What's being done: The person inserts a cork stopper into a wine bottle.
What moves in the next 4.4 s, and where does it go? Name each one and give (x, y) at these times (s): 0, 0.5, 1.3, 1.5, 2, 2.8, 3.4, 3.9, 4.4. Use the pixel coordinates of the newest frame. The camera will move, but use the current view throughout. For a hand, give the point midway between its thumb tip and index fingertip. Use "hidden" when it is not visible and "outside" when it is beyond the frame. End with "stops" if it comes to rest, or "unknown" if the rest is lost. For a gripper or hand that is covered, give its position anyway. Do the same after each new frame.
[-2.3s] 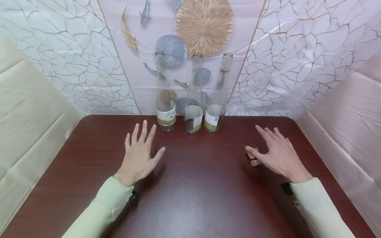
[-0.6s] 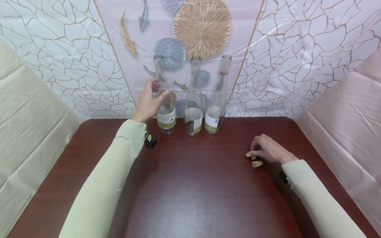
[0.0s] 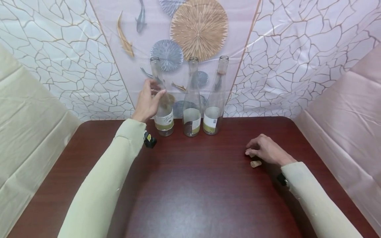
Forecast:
clear glass wine bottle: (162, 103) (164, 110) (184, 129) (188, 133) (195, 142) (199, 146) stops
tan cork stopper: (252, 155) (251, 154) (250, 157) (250, 159) (250, 160) (249, 149) (244, 132) (238, 120) (233, 112)
left hand: (166, 86) (169, 94) (192, 115) (195, 119) (205, 130) (208, 134) stops
right hand: (249, 151) (250, 150) (252, 157) (252, 158) (252, 160) (252, 151) (247, 135) (242, 123) (236, 114)

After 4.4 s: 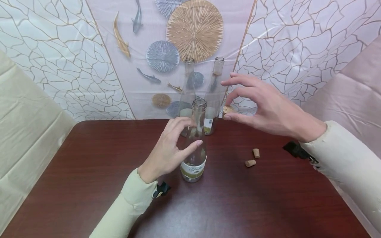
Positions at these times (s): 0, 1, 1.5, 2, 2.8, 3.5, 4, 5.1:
tan cork stopper: (227, 112) (210, 93) (200, 94) (200, 97) stops
right hand: (231, 114) (215, 95) (205, 94) (204, 98) (206, 99) (204, 98) (203, 98) (237, 103)

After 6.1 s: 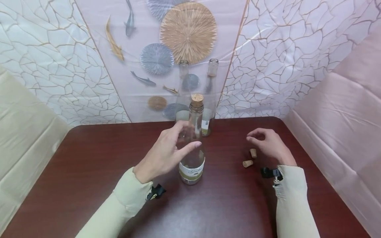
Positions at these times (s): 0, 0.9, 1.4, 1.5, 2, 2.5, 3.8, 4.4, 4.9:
clear glass wine bottle: (193, 148) (222, 122) (232, 111) (233, 110) (237, 107) stops
clear glass wine bottle: (183, 104) (183, 104) (183, 104) (183, 104) (183, 104) (183, 104) (185, 106) (185, 108) (185, 118)
tan cork stopper: (197, 100) (232, 71) (242, 63) (244, 63) (247, 63) (253, 64) stops
left hand: (201, 136) (230, 107) (240, 96) (241, 95) (245, 92) (247, 92) (189, 90) (191, 92) (191, 103)
right hand: (251, 137) (257, 149) (257, 152) (257, 152) (257, 150) (257, 148) (255, 150) (252, 147) (249, 148)

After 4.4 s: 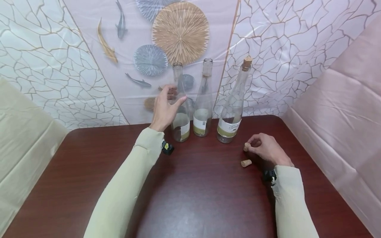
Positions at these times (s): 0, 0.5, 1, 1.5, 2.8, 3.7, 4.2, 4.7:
clear glass wine bottle: (180, 108) (180, 119) (184, 131) (189, 144) (193, 153) stops
tan cork stopper: (246, 147) (244, 149) (241, 152) (237, 154) (229, 134) (213, 111) (198, 100) (194, 105)
left hand: (186, 93) (186, 104) (192, 117) (198, 132) (201, 142) stops
right hand: (249, 146) (247, 147) (243, 152) (239, 154) (233, 135) (219, 112) (203, 103) (199, 108)

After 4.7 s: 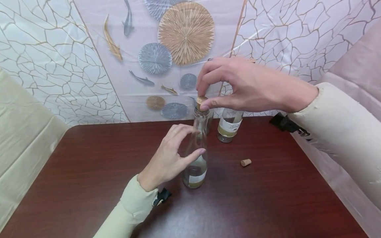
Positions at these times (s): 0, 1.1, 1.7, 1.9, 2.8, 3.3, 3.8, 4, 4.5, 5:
clear glass wine bottle: (197, 151) (197, 151) (197, 152) (198, 152) (208, 140) (226, 130) (245, 123) (252, 122) (257, 118) (261, 116)
tan cork stopper: (202, 103) (202, 104) (203, 104) (203, 105) (213, 92) (239, 82) (264, 76) (274, 75) (282, 72) (284, 72)
tan cork stopper: (246, 162) (246, 162) (246, 162) (246, 162) (245, 162) (247, 164) (250, 170) (249, 174) (248, 176) (247, 177)
left hand: (206, 142) (207, 141) (207, 141) (207, 141) (216, 131) (235, 118) (256, 110) (265, 108) (271, 105) (273, 103)
right hand: (207, 107) (209, 108) (219, 110) (230, 116) (245, 157) (248, 164) (251, 170) (250, 174) (249, 177) (249, 177)

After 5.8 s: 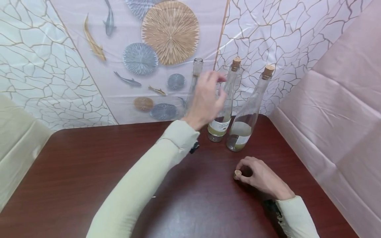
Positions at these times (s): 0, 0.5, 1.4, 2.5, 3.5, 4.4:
clear glass wine bottle: (192, 99) (193, 103) (191, 109) (186, 131) (181, 145) (180, 145)
tan cork stopper: (238, 175) (238, 175) (236, 174) (235, 170) (226, 156) (221, 136)
left hand: (227, 85) (200, 86) (200, 93) (198, 118) (196, 135) (193, 131)
right hand: (240, 174) (240, 174) (238, 173) (238, 170) (230, 158) (226, 138)

